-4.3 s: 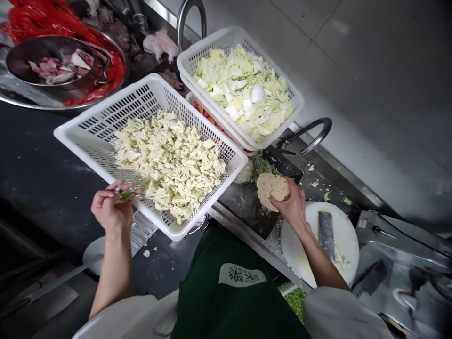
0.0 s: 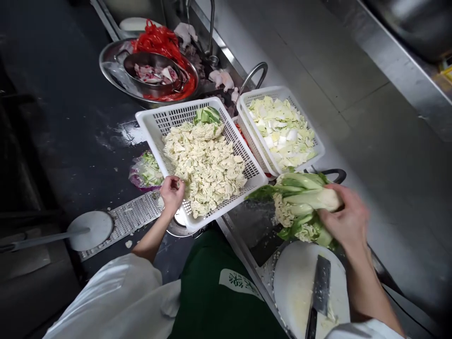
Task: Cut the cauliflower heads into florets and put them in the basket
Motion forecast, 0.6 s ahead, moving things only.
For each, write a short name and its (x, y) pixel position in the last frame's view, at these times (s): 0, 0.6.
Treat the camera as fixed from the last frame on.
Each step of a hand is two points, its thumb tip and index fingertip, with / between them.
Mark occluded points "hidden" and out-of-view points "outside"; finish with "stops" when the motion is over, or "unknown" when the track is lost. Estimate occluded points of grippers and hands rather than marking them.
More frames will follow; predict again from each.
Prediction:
cauliflower head with long pale stalks: (302, 206) (175, 147)
right hand: (323, 206)/(323, 186) (183, 146)/(176, 128)

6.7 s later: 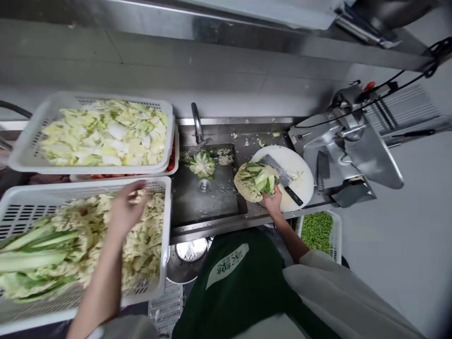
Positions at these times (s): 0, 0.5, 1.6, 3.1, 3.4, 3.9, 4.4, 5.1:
cauliflower head with short green leaves: (256, 181) (273, 174) (270, 177) (287, 177) (290, 177) (286, 176) (285, 176) (281, 175)
steel cleaver with black handle: (280, 176) (280, 176) (293, 167) (288, 159) (299, 156) (293, 154) (284, 165) (273, 161)
left hand: (150, 194)/(147, 185) (279, 175)/(266, 161) (274, 176)/(267, 170) (287, 179)/(282, 174) (294, 176)/(283, 171) (286, 176)/(278, 177) (286, 176)/(278, 177) (282, 173)/(275, 174)
right hand: (261, 189)/(265, 185) (272, 190)/(271, 181) (304, 184)/(300, 182) (298, 179)/(294, 182) (304, 174)/(301, 178) (307, 180)/(302, 184) (298, 190)/(294, 194) (284, 181)/(280, 183)

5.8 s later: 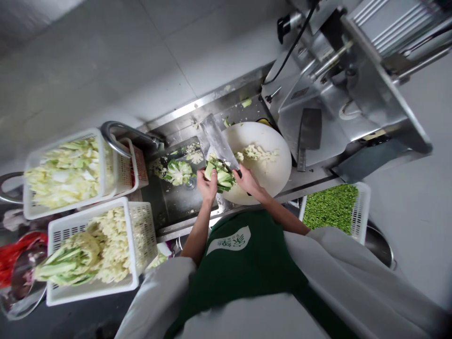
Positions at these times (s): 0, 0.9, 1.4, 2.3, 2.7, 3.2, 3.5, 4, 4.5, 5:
cauliflower head with short green leaves: (219, 174) (212, 171) (212, 172) (210, 172) (214, 168) (213, 171) (214, 172) (218, 172) (213, 169) (209, 169)
steel cleaver with black handle: (220, 144) (219, 153) (215, 152) (204, 164) (214, 156) (214, 161) (214, 159) (221, 157) (213, 153) (208, 151)
left hand: (214, 170)/(209, 175) (203, 167)/(202, 175) (203, 170)/(203, 177) (204, 176)/(199, 174) (218, 169)/(205, 165) (214, 171)/(206, 166) (214, 177)/(203, 169) (221, 179)/(208, 169) (218, 175)/(206, 167) (213, 177)/(205, 168)
right hand: (233, 171)/(234, 170) (228, 182)/(229, 181) (231, 179)/(233, 178) (224, 185)/(224, 184) (228, 182)/(231, 180) (231, 177)/(235, 177) (233, 175)/(236, 173) (237, 181)/(240, 180) (227, 177)/(231, 178) (222, 170)/(226, 170)

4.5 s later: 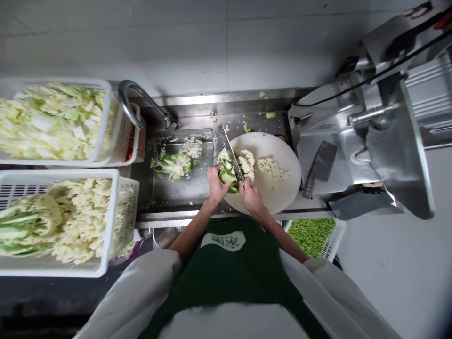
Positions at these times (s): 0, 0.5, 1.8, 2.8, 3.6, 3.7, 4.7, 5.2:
cauliflower head with short green leaves: (228, 170) (221, 168) (221, 176) (223, 180) (174, 176) (173, 176) (167, 176) (167, 176)
steel cleaver with black handle: (232, 153) (228, 150) (239, 154) (239, 150) (253, 158) (256, 160) (254, 196) (247, 197)
left hand: (231, 178)/(223, 166) (226, 178)/(220, 167) (221, 179)/(211, 174) (222, 185)/(211, 181) (172, 180)/(173, 182) (171, 178)/(172, 181) (220, 180)/(215, 177) (230, 184)/(225, 184)
right hand: (240, 183)/(242, 184) (237, 174)/(239, 175) (241, 179)/(240, 182) (242, 179)/(242, 180) (252, 183)/(250, 186) (254, 184)/(252, 187) (267, 214)/(269, 215) (261, 217)/(263, 218)

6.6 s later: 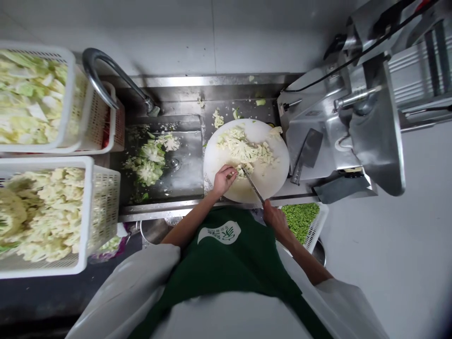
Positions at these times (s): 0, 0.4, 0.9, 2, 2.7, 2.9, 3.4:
steel cleaver with black handle: (254, 186) (262, 185) (261, 187) (279, 190) (264, 192) (265, 193) (281, 199)
left hand: (238, 173)/(238, 173) (244, 173)/(244, 167) (239, 173)/(240, 170) (253, 171)/(258, 172) (255, 177)/(254, 178) (255, 170)/(254, 171) (276, 135)/(282, 132)
right hand: (267, 207)/(265, 206) (273, 206)/(273, 206) (274, 208)/(275, 210) (285, 215)/(284, 217) (272, 213)/(271, 214) (274, 213)/(274, 214) (287, 224)/(283, 226)

